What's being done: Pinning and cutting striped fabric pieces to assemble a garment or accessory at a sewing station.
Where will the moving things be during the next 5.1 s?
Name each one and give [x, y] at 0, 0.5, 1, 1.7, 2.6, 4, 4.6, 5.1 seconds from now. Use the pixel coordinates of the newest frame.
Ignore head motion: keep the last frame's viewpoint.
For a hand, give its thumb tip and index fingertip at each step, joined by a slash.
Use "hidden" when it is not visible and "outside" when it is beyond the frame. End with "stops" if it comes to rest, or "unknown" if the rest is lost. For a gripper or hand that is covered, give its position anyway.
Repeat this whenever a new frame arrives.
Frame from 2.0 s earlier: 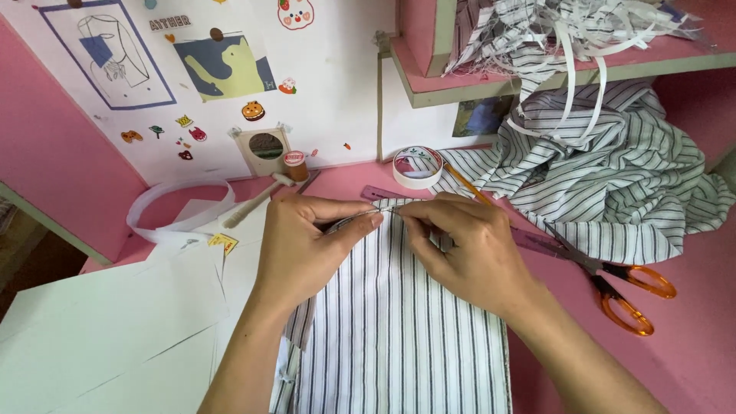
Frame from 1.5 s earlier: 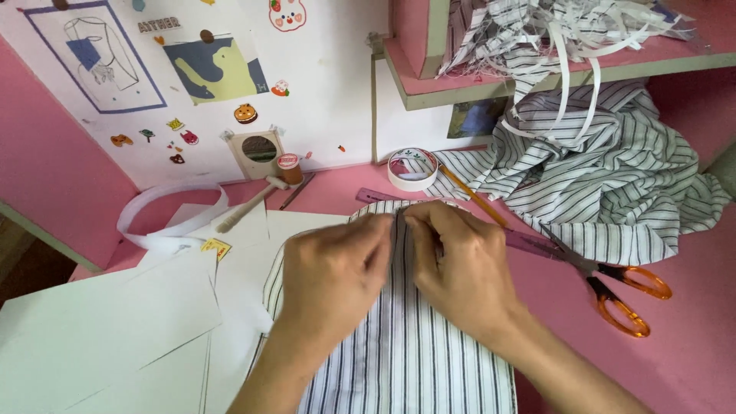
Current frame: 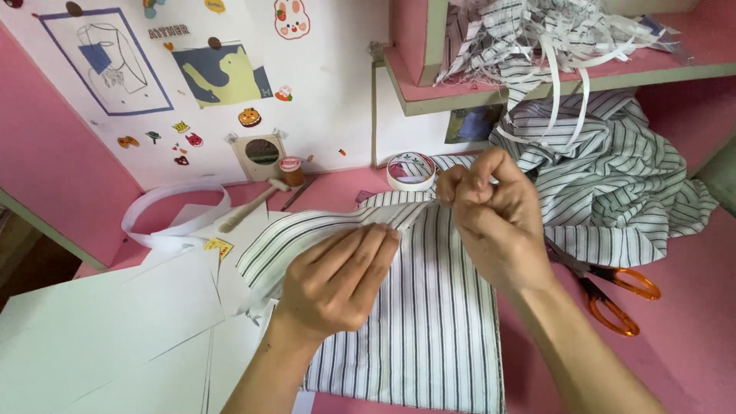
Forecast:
striped fabric panel with attached strip: [403, 287] [408, 292] [406, 295] [406, 297] [396, 309] [376, 350] [377, 352] [376, 328]
left hand: [383, 242]/[396, 235] [404, 244]/[404, 244] [407, 243]/[405, 243] [405, 244]/[404, 245] [379, 237]/[391, 237] [347, 250]/[351, 230] [347, 235]/[349, 220] [329, 217]/[332, 204]
right hand: [461, 211]/[480, 193] [441, 221]/[418, 222] [450, 221]/[420, 224] [455, 221]/[418, 224] [427, 230]/[393, 243] [409, 189]/[399, 171] [353, 239]/[341, 242] [384, 241]/[380, 232]

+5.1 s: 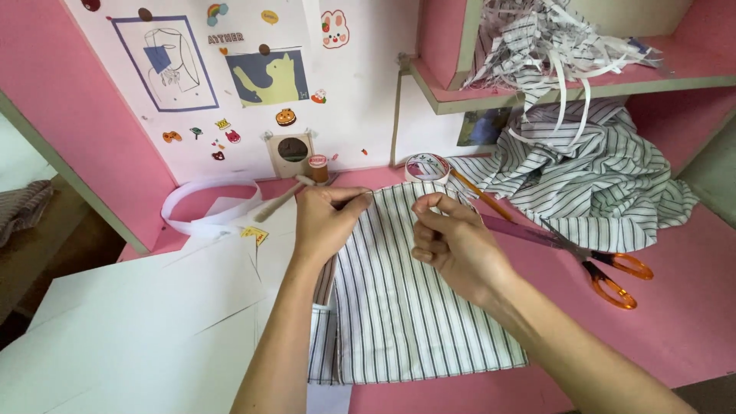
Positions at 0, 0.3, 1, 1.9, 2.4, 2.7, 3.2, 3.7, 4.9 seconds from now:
striped fabric panel with attached strip: [412, 293] [423, 299] [441, 299] [441, 296] [444, 296] [443, 297] [443, 295] [442, 295] [448, 299]
left hand: [371, 197]/[372, 186] [381, 203]/[386, 187] [407, 208]/[410, 191] [410, 213]/[413, 197] [417, 213]/[415, 194] [419, 215]/[416, 194] [419, 214]/[416, 197] [421, 214]/[418, 195] [421, 212]/[434, 213]
right hand: [423, 214]/[419, 207] [420, 202]/[416, 198] [432, 224]/[419, 222] [439, 226]/[428, 220] [442, 229]/[426, 220] [439, 223]/[423, 216] [443, 226]/[425, 215] [446, 228]/[427, 218] [441, 206]/[431, 206]

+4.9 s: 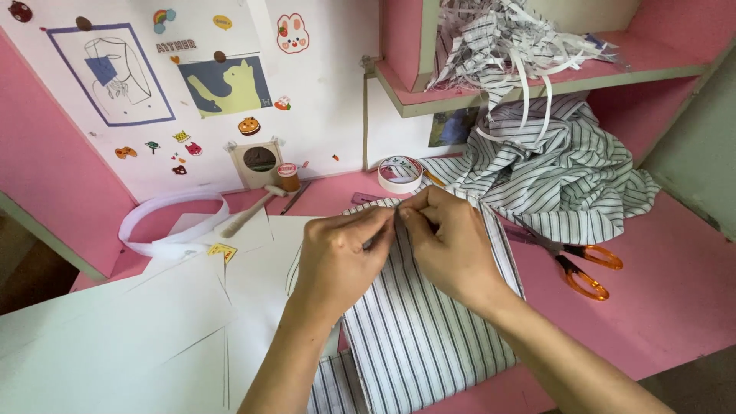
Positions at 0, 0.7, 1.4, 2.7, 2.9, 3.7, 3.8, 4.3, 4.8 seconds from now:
striped fabric panel with attached strip: [420, 308] [407, 297] [409, 289] [433, 282] [434, 312] outside outside outside outside
sewing needle with white thread: hidden hidden hidden [561, 103] [567, 165] outside outside outside outside
left hand: [387, 219]/[400, 220] [385, 210]/[394, 209] [381, 201]/[395, 209] [431, 279]/[441, 273] [440, 332]/[444, 326] outside outside outside outside
right hand: [408, 212]/[398, 213] [406, 209]/[397, 215] [413, 197]/[400, 203] [562, 128]/[569, 95] [579, 172]/[574, 168] outside outside outside outside

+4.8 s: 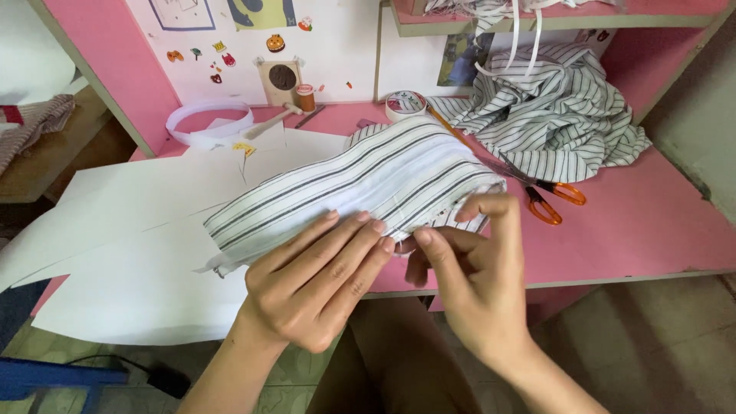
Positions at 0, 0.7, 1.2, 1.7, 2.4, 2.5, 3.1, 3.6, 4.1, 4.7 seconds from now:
striped fabric panel with attached strip: [374, 195] [368, 189] [374, 195] [372, 197] [375, 193] [375, 193] [398, 195] [406, 198] [405, 197] [397, 199]
sewing needle with white thread: [404, 233] hidden hidden hidden hidden hidden hidden hidden [460, 270] [428, 250]
left hand: [375, 260]/[392, 237] [371, 276]/[393, 245] [383, 257]/[390, 239] [369, 266]/[390, 241] [373, 252]/[381, 242] [378, 259]/[388, 246] [408, 268]/[412, 236] [415, 267]/[415, 247] [405, 265]/[414, 248] [393, 276]/[410, 248]
right hand: [425, 236]/[462, 228] [411, 223]/[411, 231] [474, 228]/[474, 221] [420, 274]/[420, 253] [611, 228]/[609, 223] [583, 212]/[583, 208] [409, 280]/[405, 281] [427, 295]/[421, 296] [463, 278]/[456, 271] [440, 255]/[425, 255]

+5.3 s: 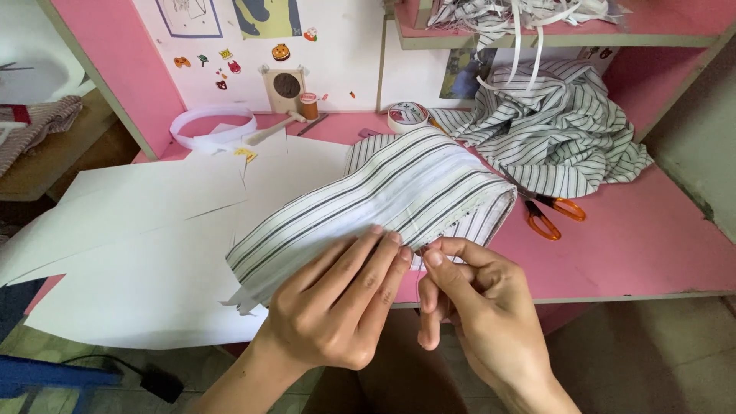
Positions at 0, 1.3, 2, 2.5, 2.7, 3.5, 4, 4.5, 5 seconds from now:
striped fabric panel with attached strip: [391, 201] [394, 203] [391, 206] [390, 206] [392, 205] [400, 197] [402, 200] [405, 200] [418, 199]
sewing needle with white thread: [422, 248] [415, 250] [414, 240] [413, 232] [411, 233] [437, 251] [418, 254] [417, 266] [422, 256]
left hand: [392, 279]/[405, 253] [388, 273]/[402, 257] [390, 277]/[399, 259] [393, 273]/[399, 260] [390, 274]/[398, 258] [379, 248]/[387, 243] [381, 250]/[389, 246] [384, 252]/[392, 248] [392, 261]/[399, 249]
right hand: [430, 255]/[420, 266] [434, 289]/[430, 261] [413, 249]/[415, 226] [422, 252]/[420, 233] [426, 254]/[423, 242] [443, 258]/[439, 252] [425, 264]/[424, 259] [429, 287]/[431, 247] [430, 273]/[420, 268]

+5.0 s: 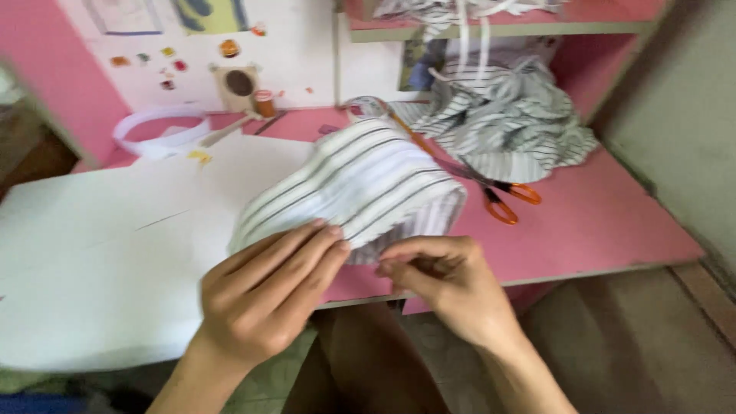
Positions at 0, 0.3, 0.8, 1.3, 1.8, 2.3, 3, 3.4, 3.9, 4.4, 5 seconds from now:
striped fabric panel with attached strip: [362, 193] [346, 196] [347, 194] [348, 195] [361, 191] [345, 193] [345, 180] [349, 171] [351, 174] [359, 179] [360, 188]
sewing needle with white thread: [378, 250] [381, 244] [387, 243] [376, 251] [365, 258] [376, 256] [377, 234] [378, 226] [389, 219] [414, 206] [488, 191]
left hand: [338, 258]/[347, 246] [329, 250]/[335, 244] [328, 249]/[336, 241] [334, 257]/[336, 243] [338, 254]/[345, 246] [325, 255]/[332, 242] [323, 225]/[331, 216] [322, 217]/[334, 210] [318, 223]/[336, 217] [334, 233]/[342, 227] [335, 233]/[345, 233]
right hand: [387, 266]/[377, 262] [393, 253]/[388, 258] [398, 244]/[395, 253] [374, 273]/[351, 256] [352, 292]/[340, 272] [385, 273]/[357, 252] [385, 264]/[358, 243] [400, 254]/[365, 228] [401, 231]/[380, 215] [422, 216]/[403, 202] [501, 207]/[491, 202]

